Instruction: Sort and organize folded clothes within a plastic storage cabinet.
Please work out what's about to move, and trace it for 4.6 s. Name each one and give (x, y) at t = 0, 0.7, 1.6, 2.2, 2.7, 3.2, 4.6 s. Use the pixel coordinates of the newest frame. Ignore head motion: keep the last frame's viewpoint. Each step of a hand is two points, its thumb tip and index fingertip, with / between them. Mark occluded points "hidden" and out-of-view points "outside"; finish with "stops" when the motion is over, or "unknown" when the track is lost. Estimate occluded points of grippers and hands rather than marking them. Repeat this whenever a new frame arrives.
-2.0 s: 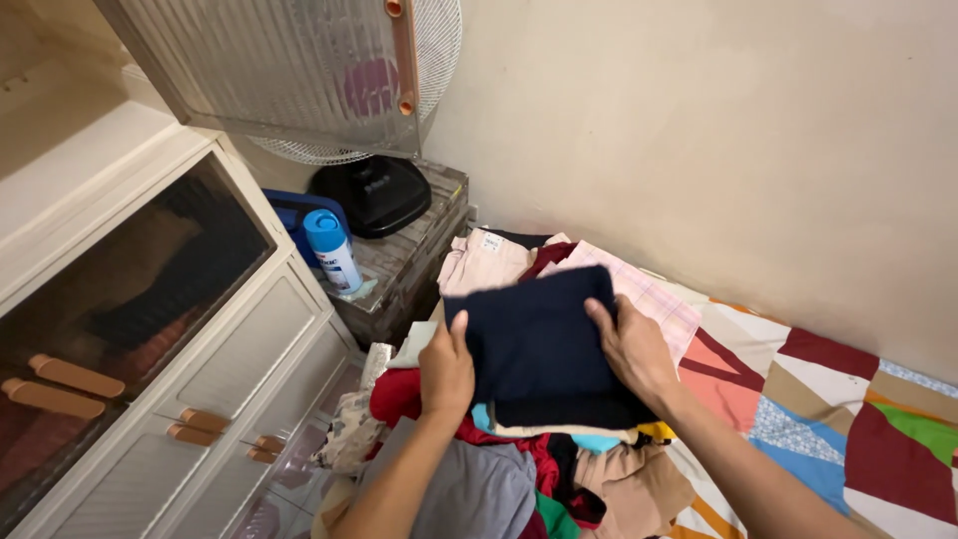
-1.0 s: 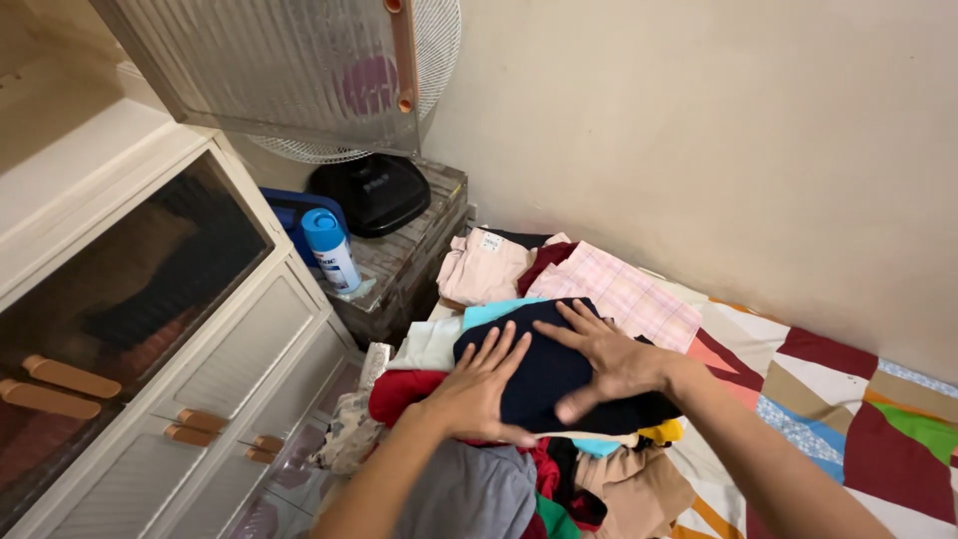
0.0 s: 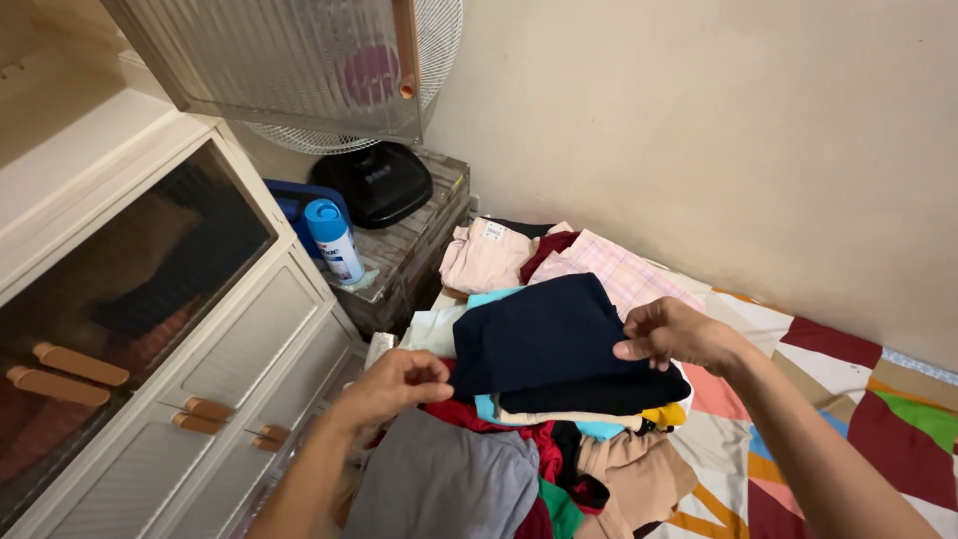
navy folded garment: (542, 335) (545, 316) (508, 273) (516, 260) (515, 274) (510, 266) (550, 271)
black folded garment: (596, 394) (596, 394) (596, 394) (596, 394) (596, 394) (596, 394) (617, 325)
left hand: (451, 392)/(444, 387) (477, 350)/(487, 339) (463, 274)/(510, 247) (474, 271)/(458, 247) (466, 308)/(454, 262) (516, 327)/(508, 300) (546, 286)/(545, 271)
right hand: (613, 350)/(637, 348) (540, 389)/(511, 335) (561, 266)/(548, 267) (561, 262)/(560, 235) (564, 268)/(559, 224) (539, 286)/(541, 256) (605, 337)/(592, 316)

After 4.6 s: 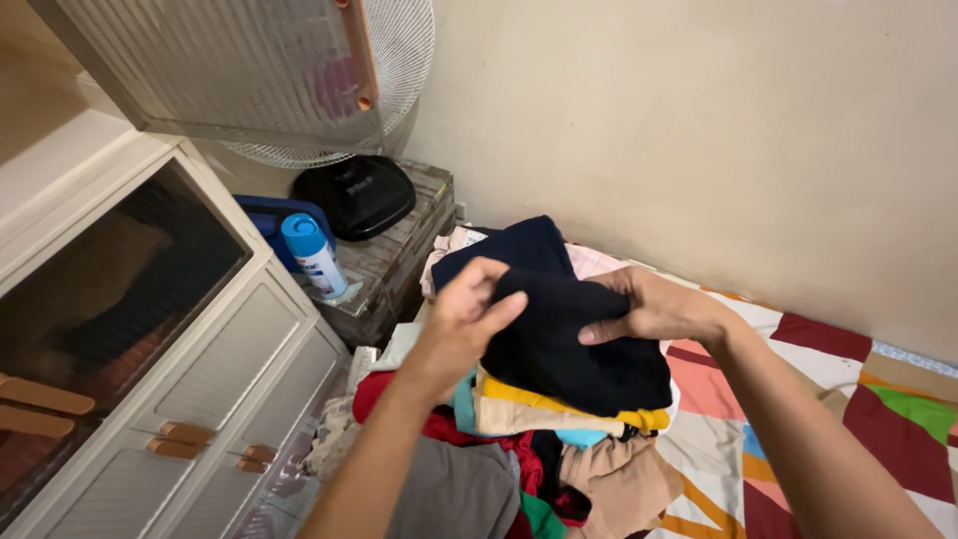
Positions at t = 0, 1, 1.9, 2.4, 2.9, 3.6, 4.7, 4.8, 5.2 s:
black folded garment: (572, 341) (580, 429) (536, 448) (497, 417) (510, 412) (522, 351) (531, 362) stops
left hand: (521, 300)/(521, 286) (483, 474)/(474, 446) (500, 425)/(523, 395) (480, 387)/(502, 383) (458, 354)/(485, 356) (485, 367)/(482, 293) (488, 365)/(475, 382) (494, 368)/(484, 373) (481, 371)/(471, 368)
right hand: (584, 348)/(573, 327) (613, 495)/(578, 467) (527, 334)/(524, 325) (570, 308)/(582, 312) (562, 356)/(548, 342) (575, 348)/(566, 298) (565, 341)/(603, 352) (561, 349)/(598, 355) (565, 358)/(607, 315)

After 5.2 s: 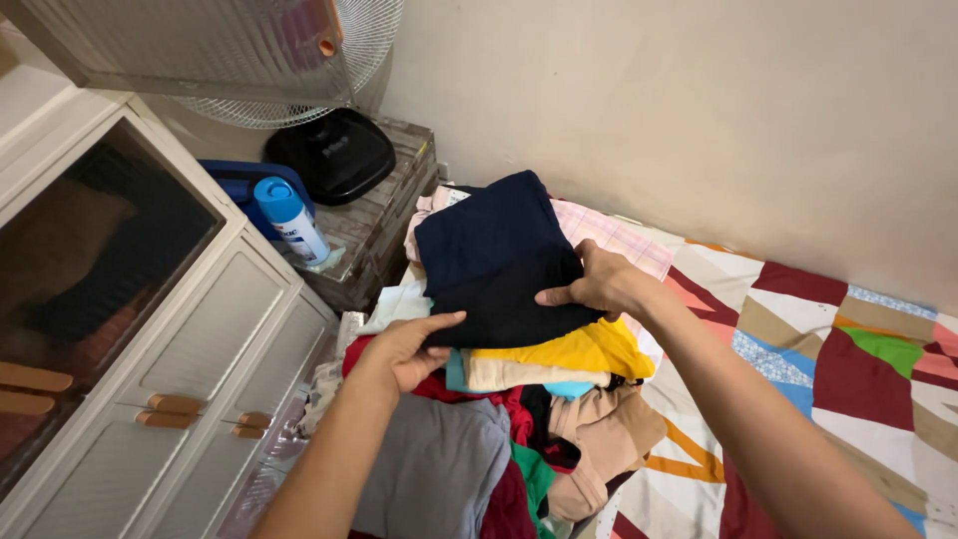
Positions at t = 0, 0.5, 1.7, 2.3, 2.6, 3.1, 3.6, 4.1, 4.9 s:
black folded garment: (509, 305) (503, 282) (486, 231) stops
left hand: (456, 320)/(446, 318) (450, 322)/(469, 288) (443, 272)/(438, 211) (450, 287)/(471, 239) (433, 296)/(464, 247) (406, 307)/(424, 291) (423, 346)/(418, 339) (399, 353)/(407, 343) (437, 435)/(423, 378)
right hand: (537, 301)/(579, 257) (539, 282)/(536, 270) (534, 215)/(507, 164) (543, 245)/(511, 201) (542, 242)/(511, 200) (529, 254)/(503, 227) (488, 310)/(460, 291) (437, 369)/(424, 357) (472, 355)/(448, 352)

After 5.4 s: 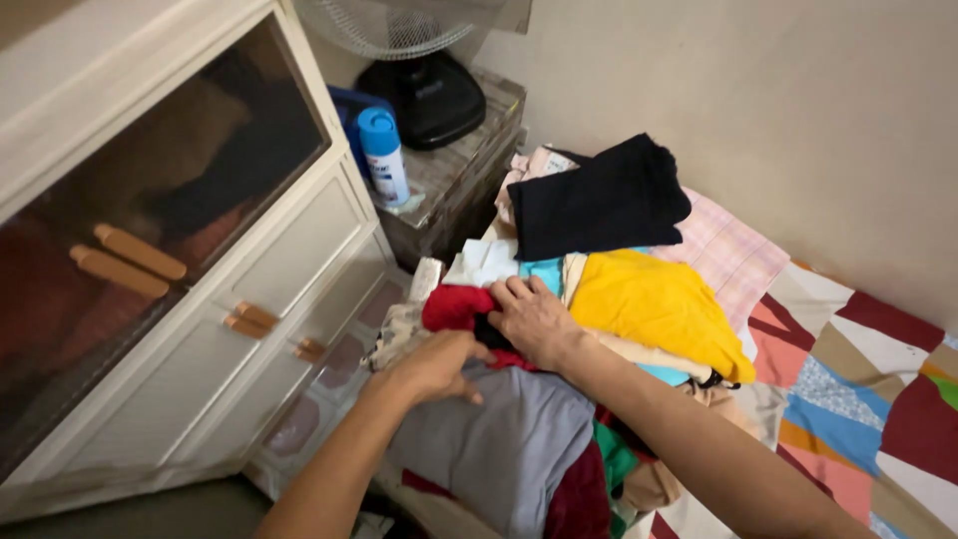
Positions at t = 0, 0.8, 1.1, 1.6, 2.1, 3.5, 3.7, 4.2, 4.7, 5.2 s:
black garment with white logo: (491, 331) (512, 341) (523, 339) (554, 339) (582, 328) (578, 262) (574, 336) (623, 297) (643, 198) (709, 229)
left hand: (476, 406)/(486, 361) (495, 379)/(471, 325) (524, 349)/(517, 312) (555, 356)/(547, 345) (570, 342)/(560, 334) (627, 101)/(634, 43) (622, 126)/(635, 127) (567, 211)/(566, 166) (540, 93)/(533, 61) (538, 177)/(553, 171)
right hand: (510, 334)/(501, 325) (531, 337)/(527, 325) (522, 335)/(516, 326) (554, 279)/(553, 257) (571, 297)/(552, 266) (599, 237)/(575, 233) (610, 264)/(587, 252) (677, 270)/(641, 232) (741, 108)/(735, 74) (800, 143)/(770, 132)

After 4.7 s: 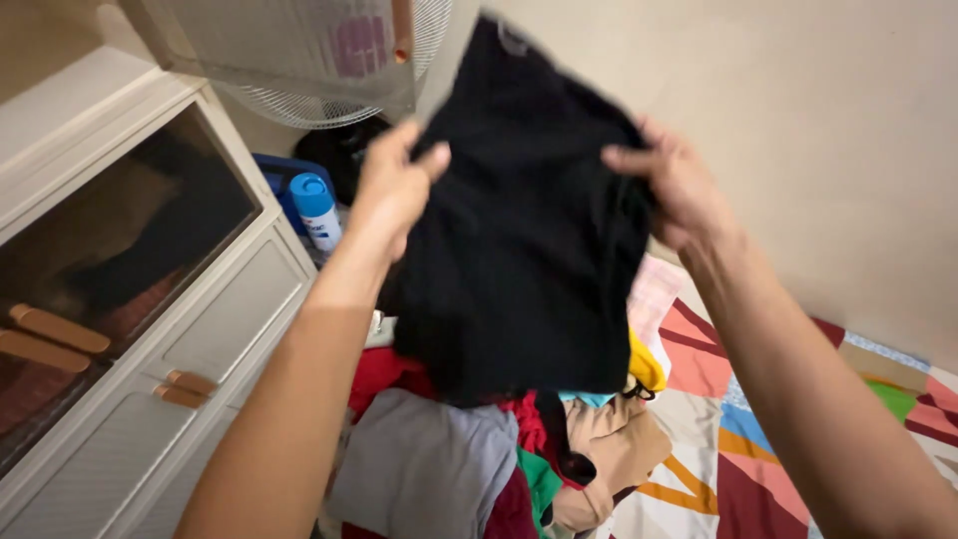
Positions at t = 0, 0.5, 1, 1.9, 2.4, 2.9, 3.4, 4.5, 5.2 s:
black garment with white logo: (521, 232) (556, 256) (511, 310) (490, 288) (514, 231) (520, 307) (514, 310) (514, 347) (526, 349)
left hand: (447, 149)/(440, 124) (452, 219)/(466, 213) (467, 298)/(491, 295) (388, 219)/(429, 228) (443, 225)/(437, 186) (447, 376)/(449, 347) (458, 319)/(426, 324) (424, 301)/(402, 304) (518, 348)/(510, 306)
right hand: (605, 156)/(598, 129) (652, 181)/(633, 172) (579, 193)/(543, 209) (583, 270)/(570, 226) (600, 208)/(600, 191) (635, 330)/(607, 331) (558, 316)/(585, 292) (536, 292)/(555, 272) (527, 253)/(556, 260)

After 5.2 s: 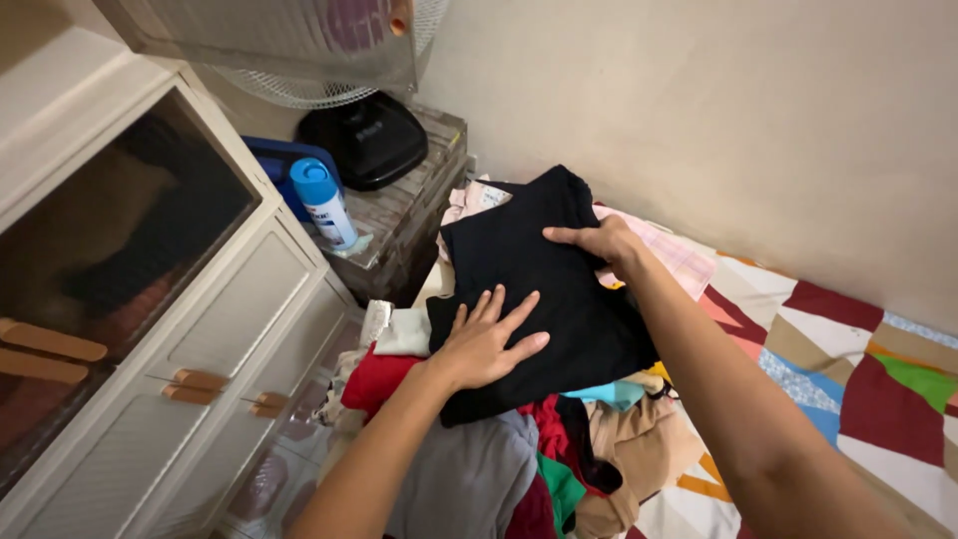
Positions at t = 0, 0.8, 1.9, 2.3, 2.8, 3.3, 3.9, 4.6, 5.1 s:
navy folded garment: hidden hidden (580, 342) (578, 349) (578, 350) (573, 348) (499, 196) (571, 128) (564, 135)
black folded garment: (516, 232) (552, 153) (606, 292) (586, 314) (585, 313) (587, 306) (611, 230) (634, 172) (604, 182)
black garment with white logo: (551, 341) (552, 334) (457, 375) (454, 389) (454, 389) (442, 301) (607, 305) (482, 87) (494, 131)
left hand: (542, 342)/(533, 294) (546, 329)/(538, 293) (481, 312)/(473, 299) (472, 329)/(423, 323) (473, 330)/(422, 335) (474, 324)/(476, 324) (519, 233)/(537, 218) (507, 197)/(507, 139) (500, 225)/(477, 178)
right hand: (550, 235)/(582, 240) (554, 162)/(568, 143) (590, 268)/(591, 269) (579, 285)/(603, 268) (578, 280)/(606, 266) (577, 278)/(592, 289) (638, 202)/(594, 235) (664, 188)/(632, 163) (624, 202)/(618, 181)

